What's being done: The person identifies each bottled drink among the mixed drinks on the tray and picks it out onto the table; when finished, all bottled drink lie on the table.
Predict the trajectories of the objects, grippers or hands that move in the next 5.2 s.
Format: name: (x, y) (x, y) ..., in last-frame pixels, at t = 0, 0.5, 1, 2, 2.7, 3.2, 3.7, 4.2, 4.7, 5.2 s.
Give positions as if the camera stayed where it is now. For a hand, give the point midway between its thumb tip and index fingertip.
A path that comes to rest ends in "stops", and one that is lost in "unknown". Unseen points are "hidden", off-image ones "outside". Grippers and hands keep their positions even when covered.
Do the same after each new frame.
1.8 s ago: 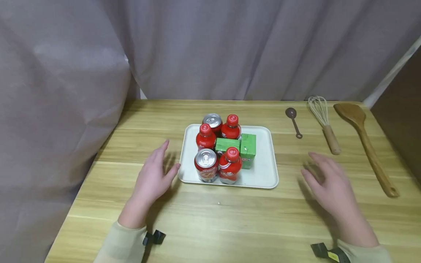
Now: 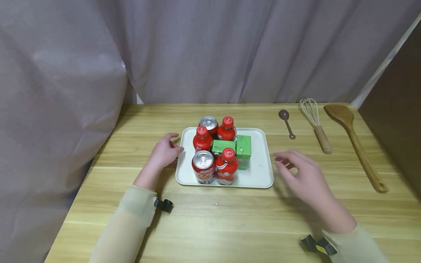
right hand: (282, 159) (257, 156) (234, 159) stops

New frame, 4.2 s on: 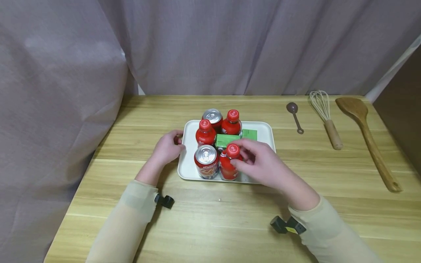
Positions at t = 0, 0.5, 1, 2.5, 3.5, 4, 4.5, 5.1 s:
red plastic drink bottle: (230, 163) (230, 163) (230, 162) (230, 162) (230, 162) (230, 163) (242, 159) (286, 140)
right hand: (237, 156) (238, 156) (239, 156) (237, 156) (236, 155) (237, 157) (250, 150) (299, 128)

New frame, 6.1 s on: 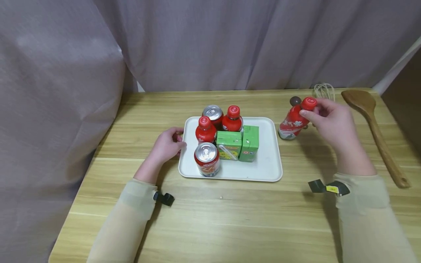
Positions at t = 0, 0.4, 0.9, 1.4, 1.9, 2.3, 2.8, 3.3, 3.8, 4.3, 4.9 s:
right hand: (310, 109) (307, 109) (305, 109) (298, 106) (251, 114) (240, 117) stops

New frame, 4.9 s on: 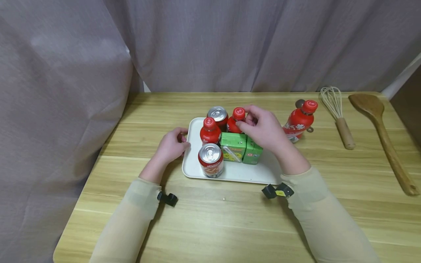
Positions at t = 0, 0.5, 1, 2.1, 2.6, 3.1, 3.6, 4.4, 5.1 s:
red plastic drink bottle: (237, 123) (237, 123) (237, 123) (237, 123) (238, 121) (258, 113) (266, 113) (285, 133) (302, 141)
right hand: (246, 119) (246, 119) (245, 118) (243, 120) (246, 113) (265, 104) (273, 103) (298, 120) (318, 128)

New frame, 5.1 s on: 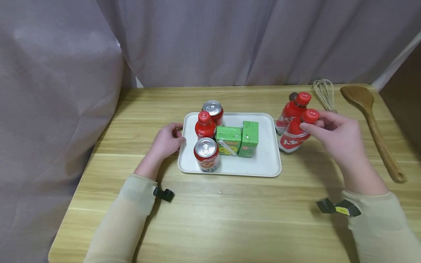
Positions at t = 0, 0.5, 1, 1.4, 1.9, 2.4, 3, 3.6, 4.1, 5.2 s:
red plastic drink bottle: (297, 133) (297, 135) (298, 135) (298, 136) (298, 136) (289, 138) stops
right hand: (312, 121) (311, 125) (311, 126) (311, 125) (311, 127) (313, 116) (273, 113) (215, 119) (210, 124) (208, 125)

